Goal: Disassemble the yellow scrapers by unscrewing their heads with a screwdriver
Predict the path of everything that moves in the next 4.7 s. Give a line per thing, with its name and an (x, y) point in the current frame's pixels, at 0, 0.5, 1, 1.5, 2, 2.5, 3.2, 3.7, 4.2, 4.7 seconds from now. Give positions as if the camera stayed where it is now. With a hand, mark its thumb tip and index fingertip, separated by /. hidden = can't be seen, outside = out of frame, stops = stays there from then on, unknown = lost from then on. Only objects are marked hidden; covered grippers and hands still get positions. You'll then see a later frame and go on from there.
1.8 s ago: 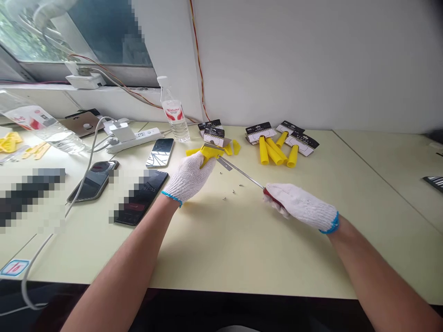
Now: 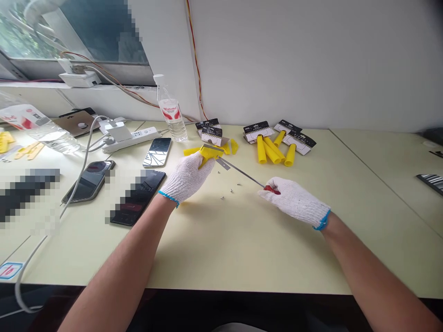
red-handled screwdriver: (262, 185) (260, 185) (261, 184) (261, 183) (261, 184) (261, 184) (261, 186) (261, 182) (269, 179) (271, 177)
yellow scraper: (201, 162) (200, 163) (200, 163) (201, 164) (201, 164) (201, 163) (201, 164) (200, 163) (208, 157) (215, 158)
metal scraper blade: (213, 147) (211, 146) (213, 146) (214, 148) (215, 148) (214, 148) (214, 148) (213, 147) (225, 135) (227, 135)
yellow plastic clamp plate: (211, 152) (210, 152) (211, 152) (212, 154) (213, 154) (212, 153) (212, 153) (211, 153) (224, 141) (226, 141)
left hand: (212, 160)/(204, 172) (211, 161)/(204, 172) (211, 162)/(203, 173) (212, 162)/(199, 172) (212, 163)/(201, 173) (211, 163)/(199, 172) (211, 162)/(202, 172) (211, 161)/(202, 173) (223, 151)/(211, 160) (230, 151)/(219, 159)
right hand: (260, 191)/(272, 196) (262, 186)/(269, 198) (263, 184)/(273, 197) (263, 189)/(274, 195) (264, 187)/(271, 197) (264, 181)/(271, 198) (264, 183)/(271, 199) (262, 187)/(274, 197) (268, 178)/(276, 191) (271, 177)/(280, 192)

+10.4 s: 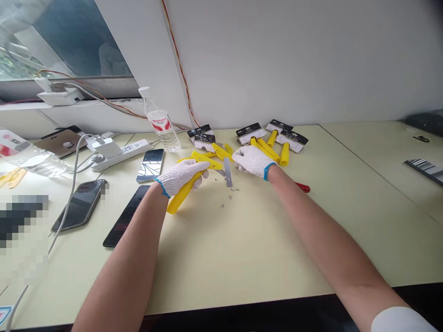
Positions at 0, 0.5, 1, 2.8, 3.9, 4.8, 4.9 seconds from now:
yellow scraper: (190, 182) (181, 178) (193, 159) (197, 141) (197, 145) stops
yellow scraper: (250, 141) (250, 141) (250, 141) (250, 141) (259, 132) (238, 165) (239, 167)
black and white packaging card: (250, 133) (250, 133) (250, 133) (250, 133) (249, 121) (222, 157) (222, 158)
left hand: (211, 164)/(206, 178) (205, 159)/(202, 169) (206, 164)/(207, 148) (205, 159)/(214, 151) (191, 157)/(197, 152) (211, 152)/(212, 158) (212, 153)/(212, 157)

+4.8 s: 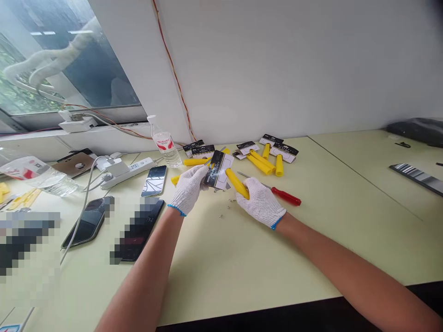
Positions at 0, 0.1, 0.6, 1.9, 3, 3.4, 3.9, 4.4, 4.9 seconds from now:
red-handled screwdriver: (271, 189) (271, 189) hidden hidden hidden (245, 194) (244, 195) (244, 194) (249, 198)
yellow scraper: (232, 177) (232, 179) (230, 186) (212, 175) (198, 189) stops
black and white packaging card: (219, 171) (219, 172) (220, 182) (223, 147) stops
left hand: (209, 167)/(210, 172) (210, 168)/(211, 171) (211, 169)/(210, 171) (191, 163)/(188, 164) (204, 176)/(203, 163) (208, 179)/(207, 169) (208, 179)/(209, 170) (207, 182)/(208, 172) (208, 184)/(213, 174)
right hand: (238, 193)/(244, 191) (239, 194)/(245, 193) (232, 172)/(235, 173) (215, 172)/(219, 176) unknown

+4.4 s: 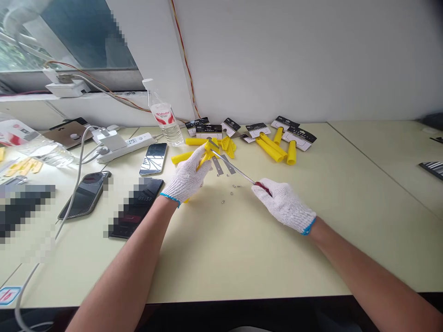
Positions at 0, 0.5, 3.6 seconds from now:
red-handled screwdriver: (252, 181) (257, 186) (264, 183)
right hand: (252, 186)/(261, 198) (263, 184)/(264, 207) (267, 189)/(269, 185)

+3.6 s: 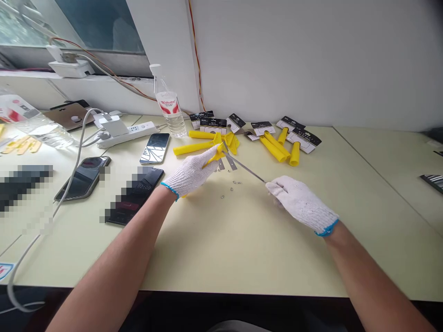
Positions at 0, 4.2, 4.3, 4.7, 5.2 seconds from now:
right hand: (268, 188)/(269, 184) (268, 184)/(274, 198) (268, 183)/(274, 198) (269, 184)/(272, 190) (270, 187)/(271, 185)

